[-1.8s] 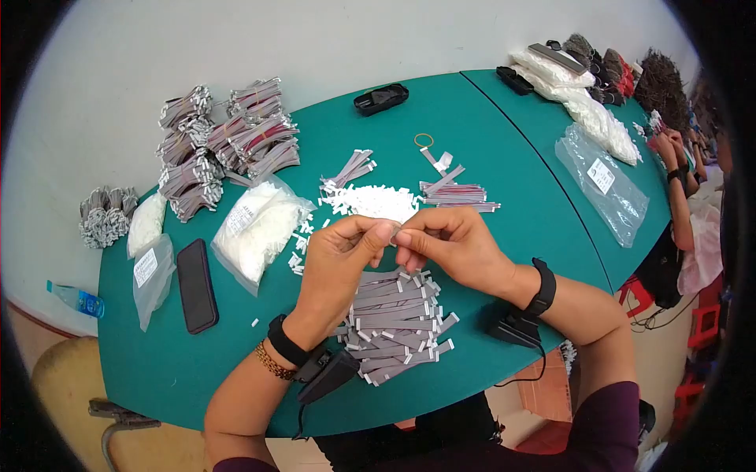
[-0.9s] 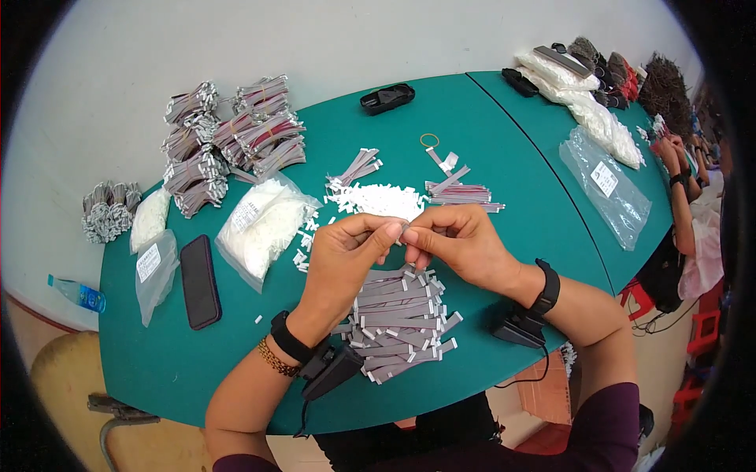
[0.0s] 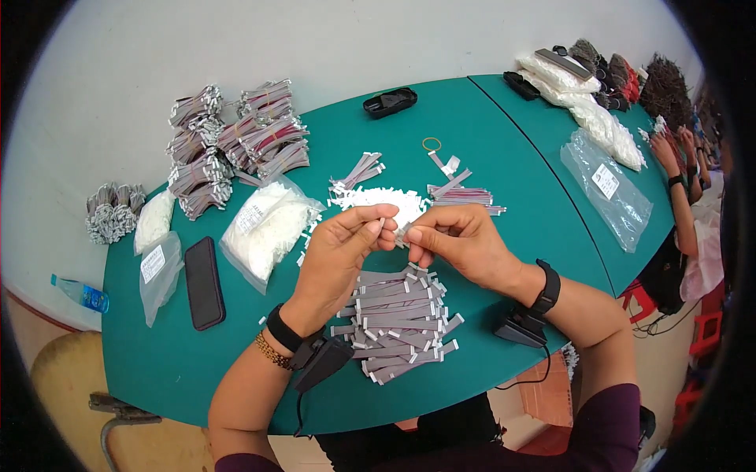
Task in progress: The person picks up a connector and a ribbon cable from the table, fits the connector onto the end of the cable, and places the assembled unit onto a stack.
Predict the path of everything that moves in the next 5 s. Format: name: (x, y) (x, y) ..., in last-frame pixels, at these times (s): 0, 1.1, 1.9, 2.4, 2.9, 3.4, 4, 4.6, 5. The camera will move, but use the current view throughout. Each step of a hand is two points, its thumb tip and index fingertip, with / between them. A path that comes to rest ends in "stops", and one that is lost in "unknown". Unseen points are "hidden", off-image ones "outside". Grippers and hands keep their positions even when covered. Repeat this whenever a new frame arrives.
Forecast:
small white connector: (383, 221) (394, 233) (399, 236) (400, 236) (400, 237) stops
left hand: (381, 223)/(396, 209) (389, 228)/(403, 225) (395, 232)/(406, 229) (394, 233)/(406, 229) unknown
right hand: (415, 234)/(407, 243) (412, 245)/(405, 253) (412, 249)/(404, 257) (412, 248)/(405, 256) (412, 246)/(405, 255) (411, 246)/(405, 256) (412, 243)/(408, 257) (412, 244)/(410, 257) (412, 244)/(416, 260)

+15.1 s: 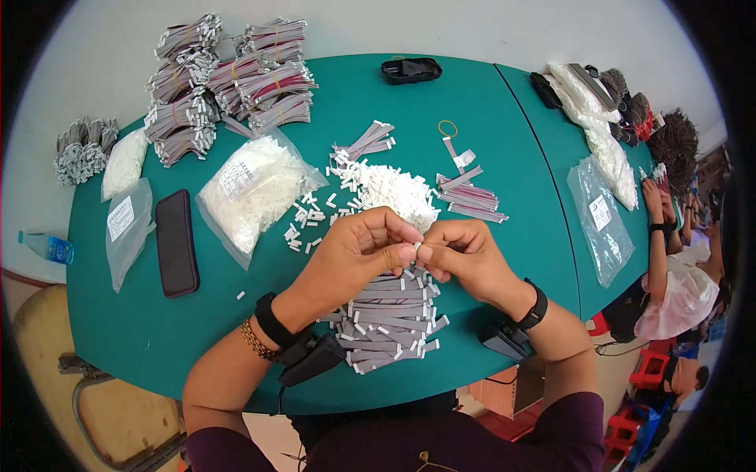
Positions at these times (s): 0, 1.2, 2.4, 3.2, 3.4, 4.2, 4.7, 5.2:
grey ribbon cable: (421, 253) (421, 246) (419, 247) (417, 245) (418, 245) (404, 275) (409, 284) (418, 263)
small white connector: (417, 249) (418, 242) (417, 243) (414, 240) (415, 240) (399, 272) (404, 284) (412, 258)
left hand: (414, 252)/(415, 244) (409, 248)/(411, 241) (409, 250)/(408, 246) (407, 244)/(405, 237) (408, 246)/(406, 240) (398, 268)/(397, 264) (400, 283)/(401, 278) (406, 255)/(406, 255)

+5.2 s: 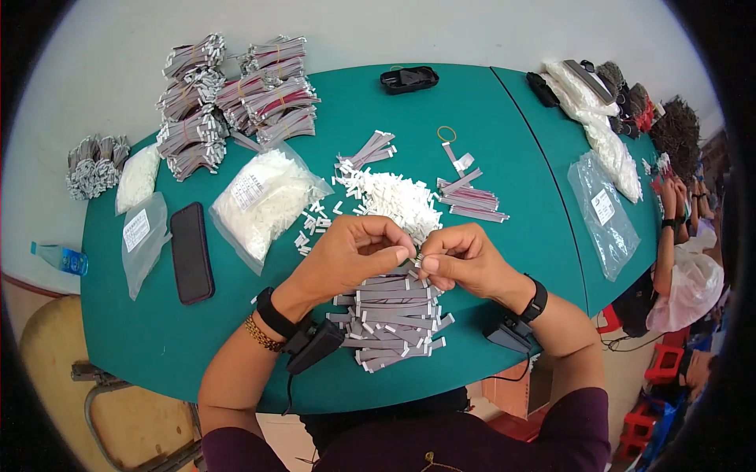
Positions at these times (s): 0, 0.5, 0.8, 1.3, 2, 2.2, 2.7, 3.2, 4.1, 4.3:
grey ribbon cable: (419, 263) (418, 267) (416, 269) (422, 240) (420, 248) (420, 248) (421, 248) (419, 250) (418, 238) (418, 237)
small white connector: (413, 258) (413, 266) (411, 267) (417, 238) hidden hidden hidden hidden hidden hidden
left hand: (408, 255)/(408, 256) (413, 261)/(411, 263) (409, 262)/(408, 264) (414, 252)/(414, 243) (412, 246)/(411, 240) (414, 246)/(415, 242) (413, 245)/(414, 240) (414, 246)/(412, 243) (389, 222)/(388, 225) (390, 222)/(386, 223)
right hand: (426, 263)/(426, 277) (423, 267)/(426, 277) (419, 271)/(423, 280) (428, 242)/(423, 254) (426, 249)/(416, 255) (424, 249)/(414, 255) (426, 247)/(414, 256) (423, 250)/(413, 260) (428, 238)/(416, 245) (426, 239)/(416, 247)

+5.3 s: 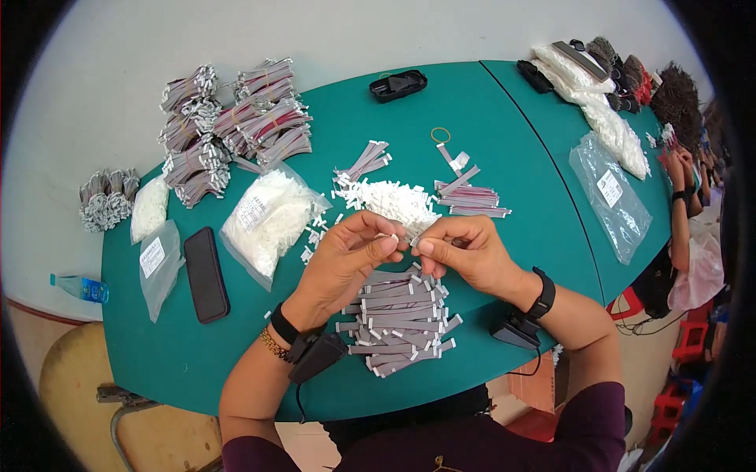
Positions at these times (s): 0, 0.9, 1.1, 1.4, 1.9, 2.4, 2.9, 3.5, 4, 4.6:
small white connector: (395, 238) (401, 247) (399, 245) (403, 248) (405, 251) stops
left hand: (392, 239)/(394, 230) (393, 244)/(401, 240) (391, 244)/(401, 239) (394, 247)/(404, 239) (395, 249)/(406, 243) stops
right hand: (426, 245)/(418, 254) (419, 255)/(415, 264) stops

